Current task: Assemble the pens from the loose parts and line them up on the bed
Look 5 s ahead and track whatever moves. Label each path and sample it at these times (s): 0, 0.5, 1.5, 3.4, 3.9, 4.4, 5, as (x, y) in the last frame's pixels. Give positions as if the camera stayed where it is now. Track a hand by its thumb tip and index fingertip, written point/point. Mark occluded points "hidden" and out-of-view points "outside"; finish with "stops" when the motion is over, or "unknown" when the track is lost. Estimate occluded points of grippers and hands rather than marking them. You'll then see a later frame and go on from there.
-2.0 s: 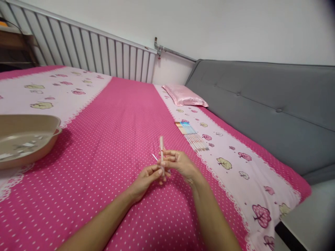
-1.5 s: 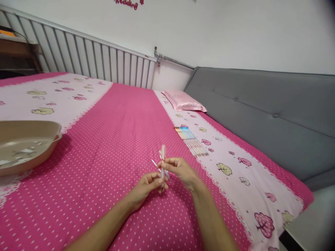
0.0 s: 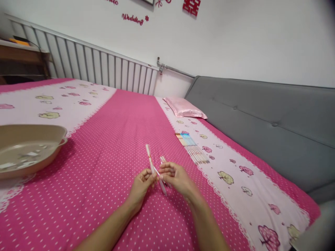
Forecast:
assembled pale pink pen: (150, 160) (146, 161) (213, 169) (205, 149) stops
left hand: (158, 174)/(155, 178) (157, 173)/(152, 177) (150, 170)/(150, 172) unknown
right hand: (157, 178)/(160, 169) (153, 183)/(155, 178) (219, 184)/(220, 183) (212, 157)/(212, 158) (215, 161)/(213, 158) (223, 171)/(228, 168) (269, 192)/(277, 201)

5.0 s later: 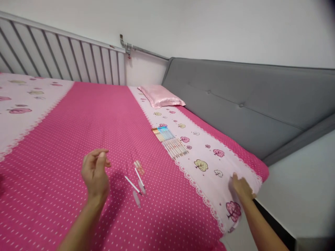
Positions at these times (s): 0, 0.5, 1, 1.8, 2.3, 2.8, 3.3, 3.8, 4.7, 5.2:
translucent pen grip section: (142, 187) (142, 187) (142, 187) hidden hidden (144, 170) (140, 158) (125, 160) (142, 163) (143, 163)
white pen refill: (133, 185) (133, 185) (133, 185) (133, 185) (133, 185) (133, 185) (133, 185) (136, 174) (152, 141) (146, 144)
left hand: (103, 154)/(107, 151) (113, 158)/(113, 160) (131, 170)/(132, 170) (130, 186)/(135, 183) (138, 173)/(140, 171) (136, 166)/(136, 163) (141, 166)/(141, 159) (127, 162)/(127, 159) (142, 165)/(145, 161) (143, 166)/(146, 161)
right hand: (235, 173)/(241, 178) (160, 156)/(160, 149) (142, 172)/(145, 168) (141, 191)/(140, 185) (146, 187)/(140, 181) (144, 171)/(143, 167) (139, 160)/(139, 155) (138, 178)/(141, 175) (156, 150)/(166, 131) (151, 150)/(156, 135)

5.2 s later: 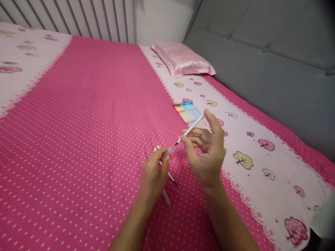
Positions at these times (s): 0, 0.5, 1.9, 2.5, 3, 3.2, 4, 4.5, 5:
translucent pen grip section: (168, 153) (167, 152) (152, 147) (165, 152) (168, 155) (168, 154) (169, 153) stops
white pen refill: (190, 129) (182, 133) (152, 138) (168, 144) (174, 147) (174, 147) (172, 146) hidden hidden
patterned pink pen barrel: hidden hidden (161, 153) (193, 126) (194, 126) (192, 126) (181, 131) stops
left hand: (169, 157)/(172, 150) (169, 157)/(171, 149) (155, 151)/(157, 146) (167, 156)/(170, 152) (169, 157)/(173, 155) (168, 157)/(173, 156) (169, 156)/(172, 154) (169, 156)/(173, 152) (173, 158)/(175, 151)
right hand: (188, 138)/(207, 112) (183, 139)/(194, 115) (161, 158)/(162, 146) (189, 129)/(189, 124) (189, 130)/(188, 121) (187, 131)/(186, 122) (178, 137)/(178, 127) (176, 139)/(175, 128) (175, 142)/(174, 129)

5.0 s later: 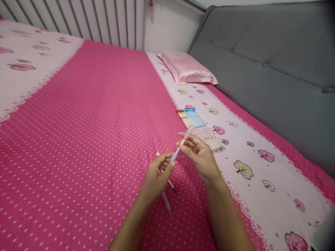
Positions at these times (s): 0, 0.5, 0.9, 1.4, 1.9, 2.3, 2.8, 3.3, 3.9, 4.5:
translucent pen grip section: (174, 157) (175, 158) (175, 159) (174, 166) (177, 165) (175, 168) (177, 169) stops
patterned pink pen barrel: (186, 135) (185, 137) (185, 138) (185, 139) (185, 140) (181, 138) (183, 141) stops
left hand: (177, 162)/(178, 156) (176, 160)/(178, 158) (175, 160)/(182, 162) (174, 161)/(183, 164) (179, 166)/(182, 165) (176, 162)/(184, 162) (180, 165)/(184, 169) (175, 164)/(185, 166) (177, 166)/(186, 168) (178, 165)/(186, 169)
right hand: (180, 147)/(179, 134) (180, 147)/(177, 135) (180, 149)/(176, 137) (181, 151)/(176, 138) (177, 154)/(175, 142) (182, 149)/(175, 135) (178, 156)/(175, 140) (181, 151)/(175, 137) (178, 156)/(174, 141) (178, 157)/(173, 141)

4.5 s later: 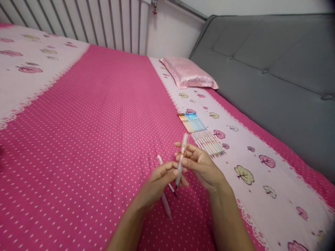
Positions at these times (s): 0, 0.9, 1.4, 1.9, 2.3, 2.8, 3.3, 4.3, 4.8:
translucent pen grip section: (179, 174) (180, 175) (178, 177) (179, 176) (176, 167) (174, 165) (172, 166) (162, 155) (166, 152)
patterned pink pen barrel: (184, 144) (184, 146) (184, 145) (183, 146) (180, 144) (176, 146) (175, 146) (153, 138) (155, 135)
left hand: (180, 169)/(188, 173) (183, 172)/(184, 175) (177, 169)/(188, 173) (181, 171)/(189, 173) (178, 167)/(181, 171) (178, 168)/(175, 171) (178, 170)/(170, 174) (168, 157)/(166, 155) (167, 156)/(163, 150)
right hand: (180, 160)/(175, 144) (179, 162)/(175, 146) (183, 159)/(175, 142) (181, 160)/(175, 147) (177, 158)/(174, 147) (173, 157)/(171, 148) (172, 158)/(170, 151) (165, 166)/(168, 160) (169, 161)/(169, 158)

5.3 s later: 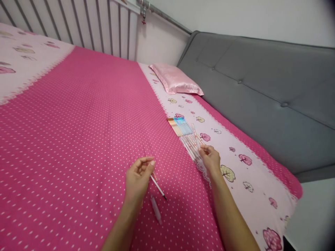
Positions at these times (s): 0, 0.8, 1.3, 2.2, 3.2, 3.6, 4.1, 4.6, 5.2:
translucent pen grip section: (199, 146) (209, 147) (207, 146) (206, 149) stops
patterned pink pen barrel: (195, 135) (203, 139) (201, 138) stops
translucent pen grip section: (156, 209) (156, 209) (156, 209) (156, 209) (156, 209) (156, 191) (156, 171) (148, 164) (135, 161)
left hand: (156, 161)/(153, 160) (154, 161)/(152, 160) (154, 161)/(152, 161) (149, 160)/(146, 158) (144, 160)/(141, 158) (143, 161)/(140, 158) (147, 161)/(145, 159) (150, 157)/(158, 162) (140, 155)/(140, 161)
right hand: (199, 148)/(199, 146) (213, 151)/(212, 149) (210, 148)/(211, 149) (218, 136)/(219, 133) (156, 170)/(156, 165) (158, 201)/(152, 200) (157, 169)/(158, 158) (153, 168)/(151, 166) (164, 185)/(159, 184)

